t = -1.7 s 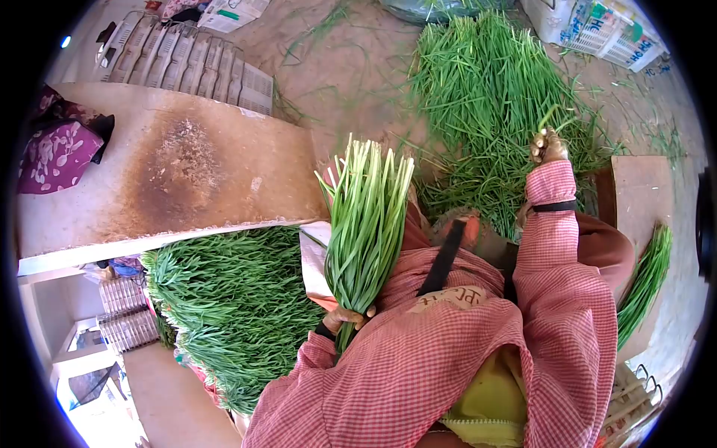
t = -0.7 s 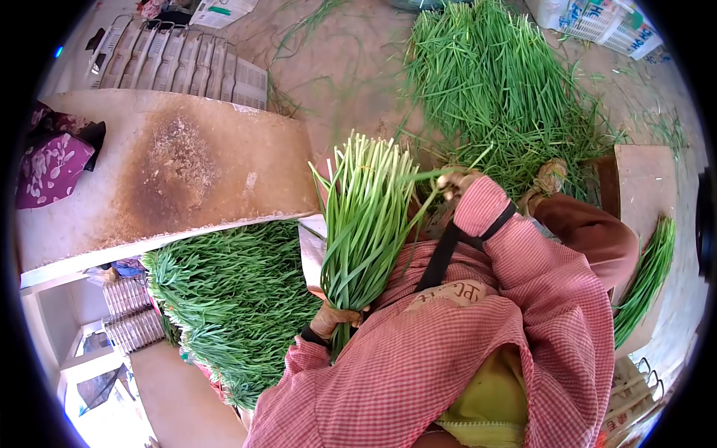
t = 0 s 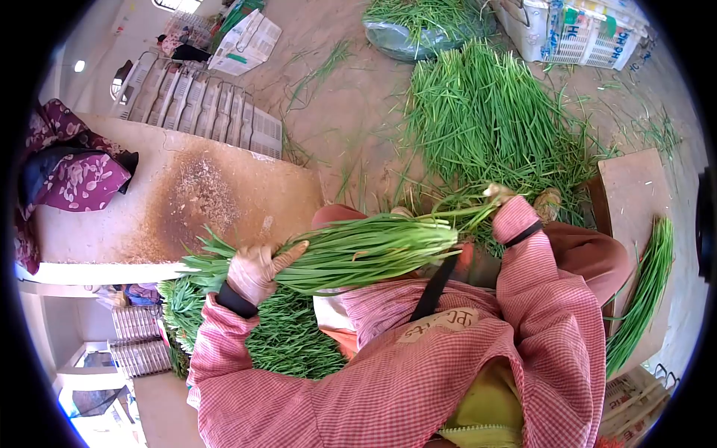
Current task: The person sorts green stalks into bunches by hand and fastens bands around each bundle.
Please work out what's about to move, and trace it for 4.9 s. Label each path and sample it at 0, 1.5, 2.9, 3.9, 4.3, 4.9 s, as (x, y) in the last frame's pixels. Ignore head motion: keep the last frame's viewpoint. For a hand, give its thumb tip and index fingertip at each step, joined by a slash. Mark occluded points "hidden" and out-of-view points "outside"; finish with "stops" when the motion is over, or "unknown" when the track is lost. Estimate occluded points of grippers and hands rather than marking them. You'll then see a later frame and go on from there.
bunch of green stalks: (342, 253) (330, 217) (315, 179) (432, 261) (400, 255) (395, 256)
left hand: (273, 277)/(307, 246) (275, 256)/(280, 225) (262, 224)/(272, 197) (403, 309)/(421, 283) (396, 289)/(403, 273) (391, 288)/(396, 272)
right hand: (483, 189)/(481, 190) (476, 171)/(466, 175) (502, 205)/(501, 190) (463, 146)/(446, 163) (422, 233)/(426, 226) (469, 179)/(494, 126)

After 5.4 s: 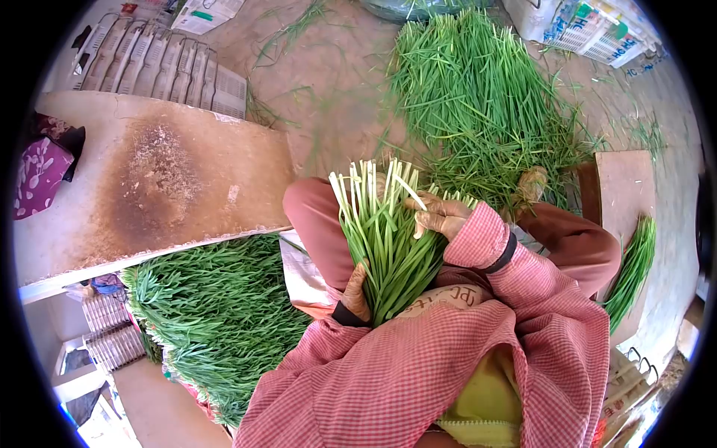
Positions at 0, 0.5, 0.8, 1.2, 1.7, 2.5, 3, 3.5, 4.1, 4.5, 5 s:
bunch of green stalks: (389, 249) (391, 249) (389, 251) (393, 243) (381, 210) (412, 218) (423, 219) (417, 228) (415, 223) (575, 199) (663, 321)
left hand: (366, 265)/(385, 250) (360, 266)/(378, 254) (360, 269)/(374, 255) (351, 258)/(374, 247) (389, 257)/(400, 227) (431, 268)/(442, 251) (427, 273)/(433, 248) (422, 286)/(441, 249) (404, 285)/(437, 256) (565, 230)/(572, 220) (640, 311)/(637, 283)
right hand: (416, 225)/(412, 230) (576, 85)/(570, 83) (413, 239)/(412, 202) (529, 123)/(517, 120) (415, 171)/(385, 178) (427, 171)/(429, 164) (534, 20)/(527, 22) (412, 57)/(397, 49) (553, 167)/(508, 138) (570, 237)/(582, 194) (677, 301)/(681, 300)

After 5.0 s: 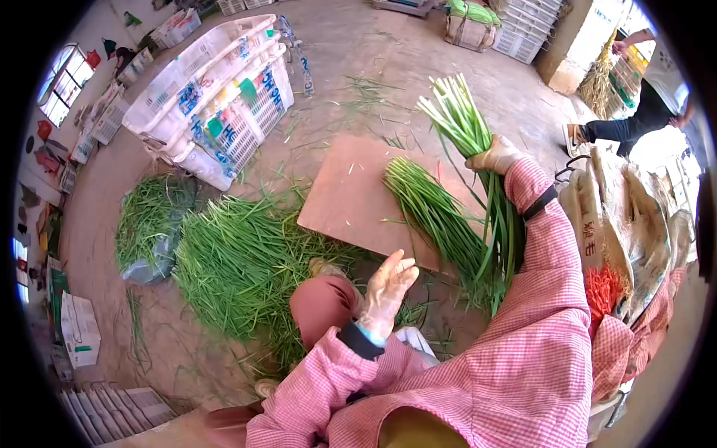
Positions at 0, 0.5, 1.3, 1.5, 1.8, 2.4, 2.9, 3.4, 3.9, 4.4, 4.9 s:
bunch of green stalks: (491, 185) (427, 208) (422, 187) stops
bunch of green stalks: hidden hidden hidden hidden (228, 225) (218, 233) (218, 214) (199, 231) (201, 229) (210, 224) (205, 232)
left hand: (414, 274)/(400, 252) (434, 231)/(406, 209) (207, 236)/(202, 227) (218, 244)/(215, 237) (219, 253)/(214, 244) (220, 252)/(216, 244) (221, 251)/(217, 241) (220, 255)/(219, 252) (189, 217)/(195, 210) (208, 234)/(201, 234) (198, 233)/(193, 232)
right hand: (468, 163)/(477, 146) (431, 197)/(441, 178) (219, 204)/(236, 188) (209, 215)/(226, 189) (214, 220)/(226, 216) (203, 233)/(212, 223) (208, 210)/(209, 207) (184, 225)/(187, 218) (190, 226)/(191, 214) (197, 215)/(200, 212) (193, 229)/(193, 223)

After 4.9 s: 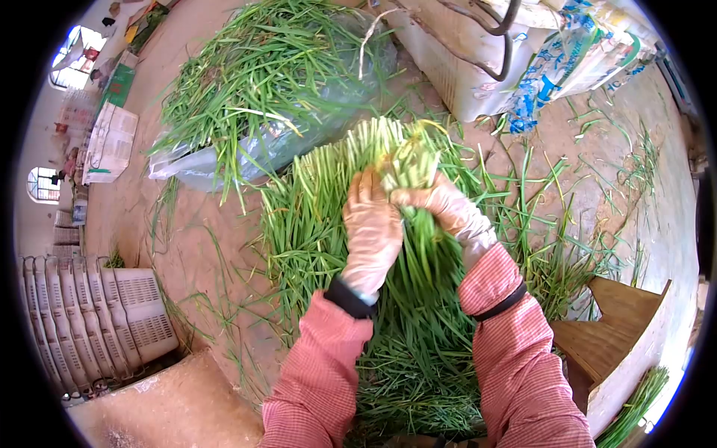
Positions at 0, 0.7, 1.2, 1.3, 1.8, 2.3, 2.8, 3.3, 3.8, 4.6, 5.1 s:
bunch of green stalks: (422, 224) (576, 254) (571, 219) (622, 235) outside hidden hidden hidden outside outside outside
left hand: (395, 204)/(376, 182) (423, 202)/(430, 178) (430, 203)/(422, 169) (445, 286)/(412, 186) unknown
right hand: (397, 198)/(393, 164) (573, 199)/(576, 170) (587, 164)/(591, 156) (658, 209)/(656, 194) unknown

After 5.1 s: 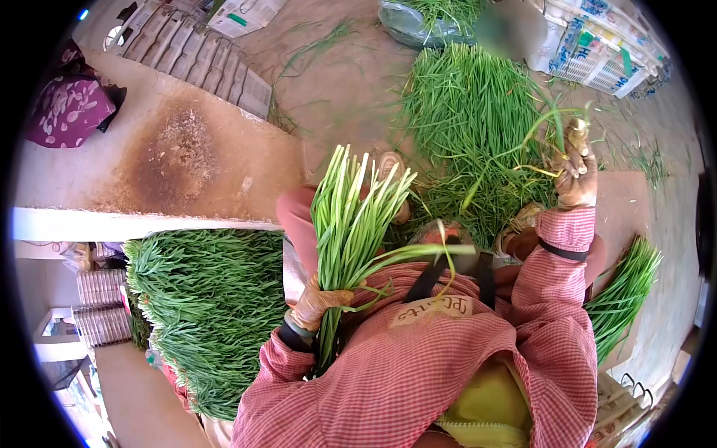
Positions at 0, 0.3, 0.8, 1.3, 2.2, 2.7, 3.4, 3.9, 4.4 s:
bunch of green stalks: (350, 235) (393, 219) (431, 242) (415, 232) (405, 229) (407, 221) (485, 74) (527, 160) (464, 173)
left hand: (353, 300)/(356, 270) (380, 280)/(357, 234) (409, 288)/(437, 254) (411, 276)/(421, 250) (363, 205)/(399, 213) (415, 266)/(427, 240) (376, 140)/(381, 124) (488, 230)/(530, 114) (454, 230)/(500, 207)
right hand: (585, 137)/(573, 122) (445, 182)/(412, 202) (430, 137)/(388, 145) (456, 207)/(460, 220) (435, 193)/(408, 166) (436, 170)/(402, 154) outside outside (499, 166)/(500, 127)

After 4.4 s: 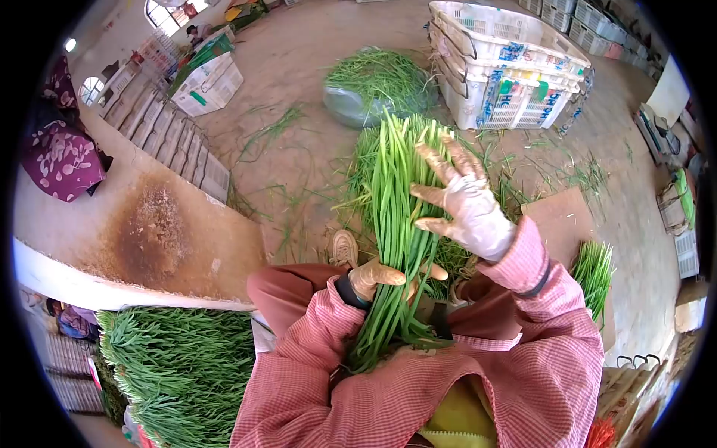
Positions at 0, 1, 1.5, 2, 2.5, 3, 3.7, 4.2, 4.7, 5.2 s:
bunch of green stalks: (398, 235) (336, 279) (332, 290) (312, 300) (349, 277) (367, 260) (371, 273) (361, 282) (366, 282) (357, 275)
left hand: (396, 277)/(431, 255) (333, 330)/(343, 307) (342, 339)/(344, 320) (316, 351)/(330, 332) (326, 323)/(342, 292) (373, 277)/(389, 260) (373, 281)/(400, 266) (359, 281)/(384, 271) (364, 275)/(382, 261) (365, 265)/(373, 251)
right hand: (423, 224)/(420, 196) (392, 219)/(390, 222) (374, 232)/(373, 227) (473, 172)/(475, 171) (355, 237)/(336, 235) (386, 172)/(379, 183) (463, 197)/(429, 185) (437, 223)/(424, 224) (388, 249)/(386, 254) (379, 268)/(380, 260)

